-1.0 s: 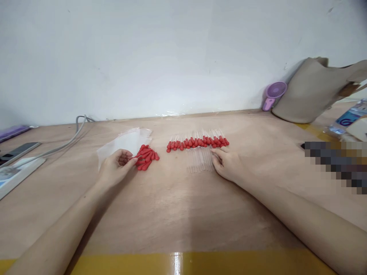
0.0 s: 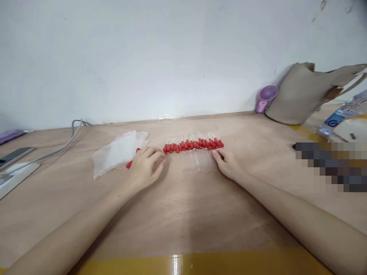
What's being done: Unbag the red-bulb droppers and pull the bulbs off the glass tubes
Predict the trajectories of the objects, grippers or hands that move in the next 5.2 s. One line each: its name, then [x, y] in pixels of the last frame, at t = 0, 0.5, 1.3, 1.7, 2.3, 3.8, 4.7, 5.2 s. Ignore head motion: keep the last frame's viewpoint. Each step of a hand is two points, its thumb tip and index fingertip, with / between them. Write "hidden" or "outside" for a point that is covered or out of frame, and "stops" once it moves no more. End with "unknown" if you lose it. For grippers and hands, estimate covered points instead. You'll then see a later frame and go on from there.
red rubber bulb: hidden hidden [178, 168] [180, 170] hidden [171, 167] [136, 141] [133, 158]
glass dropper tube: hidden hidden [192, 166] [192, 169] [191, 170] [214, 153] [203, 161] hidden
left hand: [162, 161]/[165, 159] [199, 145]/[191, 145] [173, 172]/[173, 170] [175, 173]/[178, 169] [188, 174]/[190, 168] [178, 174]/[180, 168] [137, 145]/[133, 140] [136, 162]/[134, 160]
right hand: [214, 152]/[212, 157] [212, 150]/[214, 160] [200, 172]/[194, 159] [197, 171]/[191, 167] [195, 174]/[189, 168] [216, 156]/[213, 151] [203, 163]/[204, 160] [200, 168]/[203, 161]

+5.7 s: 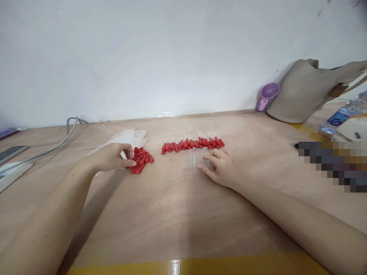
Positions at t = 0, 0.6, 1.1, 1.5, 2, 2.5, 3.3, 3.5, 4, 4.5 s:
red rubber bulb: hidden hidden [163, 148] [178, 167] [182, 169] [185, 174] [184, 180] [183, 180] [176, 173] [175, 167]
glass dropper tube: hidden hidden [166, 139] [193, 165] [191, 168] [190, 174] [191, 179] [192, 180] [206, 153] [205, 156]
left hand: [135, 164]/[129, 161] [164, 144]/[160, 148] [161, 140]/[159, 147] [178, 170]/[172, 171] [185, 175]/[186, 164] [187, 177]/[189, 172] [185, 182]/[187, 180] [185, 183]/[186, 180] [176, 176]/[179, 170] [175, 171]/[179, 166]
right hand: [201, 167]/[204, 161] [213, 155]/[213, 164] [214, 152]/[215, 162] [201, 170]/[197, 154] [197, 170]/[192, 169] [195, 177]/[189, 173] [199, 183]/[195, 179] [202, 182]/[196, 179] [210, 157]/[205, 152] [210, 156]/[204, 153]

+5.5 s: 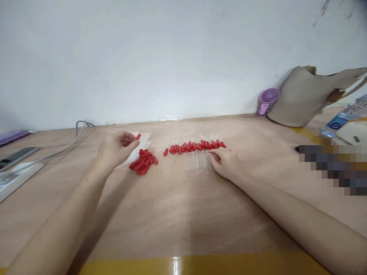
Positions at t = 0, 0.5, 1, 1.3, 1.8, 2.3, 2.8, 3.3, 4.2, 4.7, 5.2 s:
red rubber bulb: [138, 137] [128, 156] hidden hidden hidden hidden hidden hidden hidden hidden hidden
red rubber bulb: [166, 153] [166, 153] [167, 151] [162, 145] [186, 168] [188, 173] [187, 175] [187, 177] [171, 175] [138, 139] [132, 157]
glass dropper tube: [170, 144] [170, 144] [171, 142] [168, 137] [200, 169] [193, 171] [193, 172] [192, 177] [198, 169] [204, 154] [200, 162]
left hand: [140, 144]/[135, 142] [134, 155]/[131, 156] [167, 154]/[160, 155] [159, 149]/[157, 151] [180, 171]/[182, 169] [189, 176]/[193, 167] [191, 177]/[196, 167] [189, 180]/[192, 176] [175, 178]/[178, 175] [142, 143]/[144, 139] [139, 156]/[134, 156]
right hand: [211, 154]/[209, 154] [211, 154]/[208, 155] [212, 154]/[210, 157] [212, 154]/[209, 154] [203, 172]/[199, 161] [199, 172]/[193, 169] [198, 176]/[190, 171] [197, 180]/[193, 177] [206, 174]/[199, 168] [209, 157]/[204, 156] [199, 168]/[201, 163]

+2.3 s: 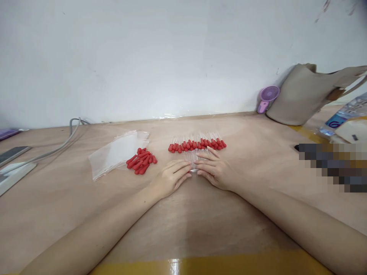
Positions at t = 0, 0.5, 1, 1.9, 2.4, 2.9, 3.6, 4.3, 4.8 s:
red rubber bulb: [188, 173] [188, 175] [188, 177] [171, 175] [137, 137] [130, 157] hidden hidden hidden
glass dropper tube: [194, 170] [194, 172] [192, 177] [198, 168] [204, 153] [200, 161] hidden hidden hidden
red rubber bulb: hidden hidden hidden hidden hidden hidden [170, 148] [170, 147] [176, 167]
glass dropper tube: hidden hidden hidden hidden hidden hidden [172, 139] [172, 139] [189, 165]
left hand: [189, 176]/[193, 167] [191, 176]/[196, 167] [189, 180]/[191, 176] [174, 178]/[178, 175] [140, 141]/[142, 138] [137, 155]/[131, 155] [165, 153]/[163, 148] [169, 147]/[170, 146] [170, 172]/[174, 167]
right hand: [199, 172]/[193, 169] [198, 176]/[189, 170] [197, 180]/[193, 177] [206, 173]/[199, 168] [209, 156]/[203, 155] [198, 167]/[201, 162] [200, 168]/[203, 168] [201, 168]/[204, 170] [200, 170]/[197, 152]

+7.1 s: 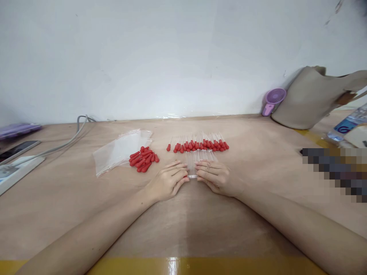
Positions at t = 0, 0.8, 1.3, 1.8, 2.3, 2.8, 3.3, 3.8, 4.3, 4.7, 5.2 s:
red rubber bulb: [187, 176] [174, 171] [129, 129] [134, 155] hidden hidden hidden hidden hidden hidden hidden
glass dropper tube: [193, 176] [203, 156] [206, 157] [199, 162] hidden hidden hidden hidden hidden hidden hidden
red rubber bulb: [169, 147] [169, 147] [169, 147] [169, 147] [169, 147] [169, 144] [181, 172] [186, 173] [185, 175] [185, 177] [156, 162]
glass dropper tube: [171, 139] [171, 139] [171, 139] [171, 139] [171, 139] [174, 139] [196, 171] [191, 173] [189, 174] [190, 176] [200, 168]
left hand: [187, 179]/[189, 177] [176, 172]/[176, 170] [132, 133]/[133, 128] [138, 156]/[135, 154] [146, 144]/[143, 144] [169, 141]/[163, 146] [181, 175]/[179, 174] [187, 176]/[192, 166] [187, 177]/[191, 173] [185, 179]/[189, 175] [175, 175]/[179, 172]
right hand: [200, 179]/[195, 176] [211, 160]/[206, 156] [208, 157]/[202, 155] [199, 167]/[200, 161] [203, 165]/[202, 163] [208, 164]/[205, 162] [200, 175]/[195, 161] [196, 176]/[189, 171] [196, 177]/[189, 172] [198, 178]/[191, 176] [208, 174]/[200, 170]

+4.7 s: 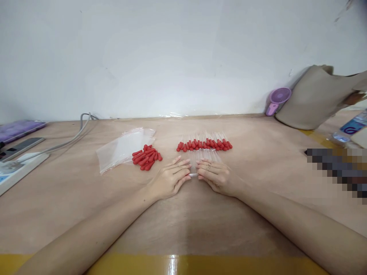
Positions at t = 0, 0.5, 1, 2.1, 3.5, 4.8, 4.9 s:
red rubber bulb: [188, 176] [159, 160] [136, 147] hidden hidden hidden hidden
glass dropper tube: [194, 175] [204, 167] [200, 160] hidden hidden hidden hidden
red-bulb glass dropper: hidden hidden [179, 144] [179, 144] [181, 141] [193, 175] [196, 175]
left hand: [188, 178]/[192, 174] [178, 174]/[182, 171] [141, 144]/[133, 143] [179, 166]/[183, 157] [180, 140]/[176, 142] [193, 176]/[196, 169] [193, 176]/[197, 170]
right hand: [201, 177]/[194, 175] [211, 173]/[204, 169] [209, 168]/[200, 160] [187, 162]/[188, 160] [207, 167]/[204, 165] [199, 175]/[193, 169] [199, 175]/[194, 171]

